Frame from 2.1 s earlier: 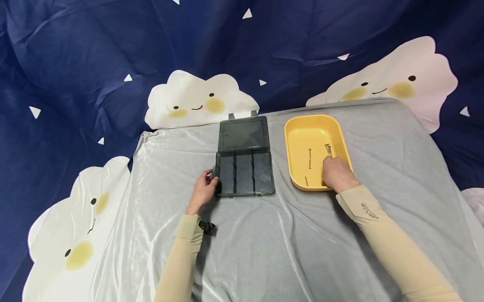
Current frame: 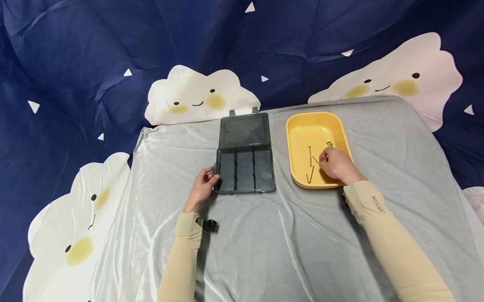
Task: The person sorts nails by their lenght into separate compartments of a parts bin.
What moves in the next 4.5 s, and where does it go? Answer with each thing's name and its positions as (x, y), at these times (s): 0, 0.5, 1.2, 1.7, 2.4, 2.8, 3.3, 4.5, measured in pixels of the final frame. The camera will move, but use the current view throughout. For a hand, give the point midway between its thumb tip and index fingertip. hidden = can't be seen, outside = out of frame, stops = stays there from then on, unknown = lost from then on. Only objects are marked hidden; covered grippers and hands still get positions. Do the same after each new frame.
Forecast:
long dark metal nail: hidden hidden (319, 155) (317, 154) (310, 147) (300, 146) (285, 148) (251, 167)
right hand: (328, 162) (325, 159) (322, 155) (321, 148) (313, 140) (303, 138) (287, 142) (256, 162)

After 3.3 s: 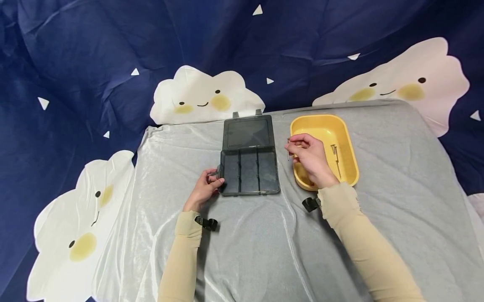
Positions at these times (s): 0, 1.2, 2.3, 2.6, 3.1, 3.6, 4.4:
long dark metal nail: (289, 149) (255, 168) (252, 173) stops
right hand: (291, 144) (260, 163) (270, 158) (281, 152) (308, 144) (329, 147) (330, 164)

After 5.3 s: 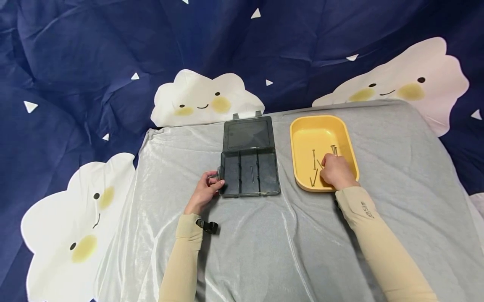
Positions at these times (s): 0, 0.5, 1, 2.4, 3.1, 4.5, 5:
long dark metal nail: (321, 165) (320, 166) (319, 167) (320, 165) (321, 160) (313, 146) (302, 146)
right hand: (331, 169) (330, 174) (330, 175) (329, 170) (330, 164) (318, 146) (305, 147)

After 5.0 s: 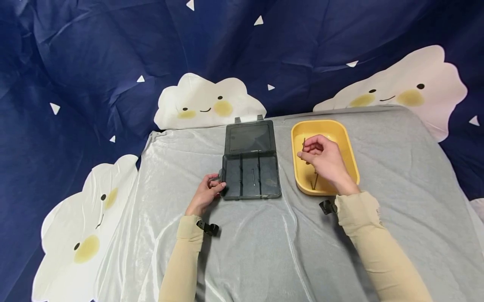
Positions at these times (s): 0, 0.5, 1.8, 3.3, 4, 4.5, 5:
long dark metal nail: (303, 149) (281, 158) (255, 179) stops
right hand: (306, 150) (285, 160) (259, 180) (295, 157) (323, 164) (323, 177) (324, 181)

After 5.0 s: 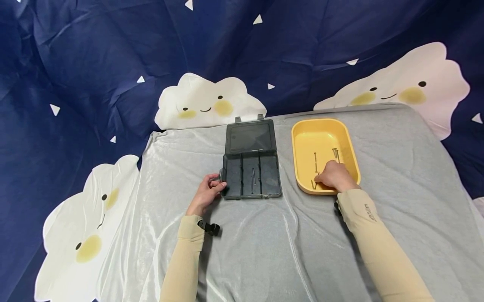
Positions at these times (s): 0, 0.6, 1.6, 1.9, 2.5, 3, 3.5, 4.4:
long dark metal nail: (316, 182) (318, 182) hidden hidden (322, 170) (323, 166) (324, 163) (323, 156)
right hand: (325, 180) (324, 180) (330, 180) (330, 179) (330, 174) (327, 168) (327, 163) (326, 154)

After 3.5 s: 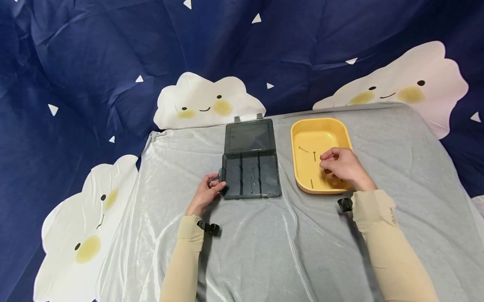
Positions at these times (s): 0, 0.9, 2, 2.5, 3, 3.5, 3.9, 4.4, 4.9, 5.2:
long dark metal nail: (323, 163) (322, 156) (287, 151) (265, 162) (254, 173) (249, 175) stops
right hand: (326, 162) (325, 153) (291, 147) (269, 159) (259, 168) (256, 168) (263, 163) (285, 155) (324, 157) (334, 165)

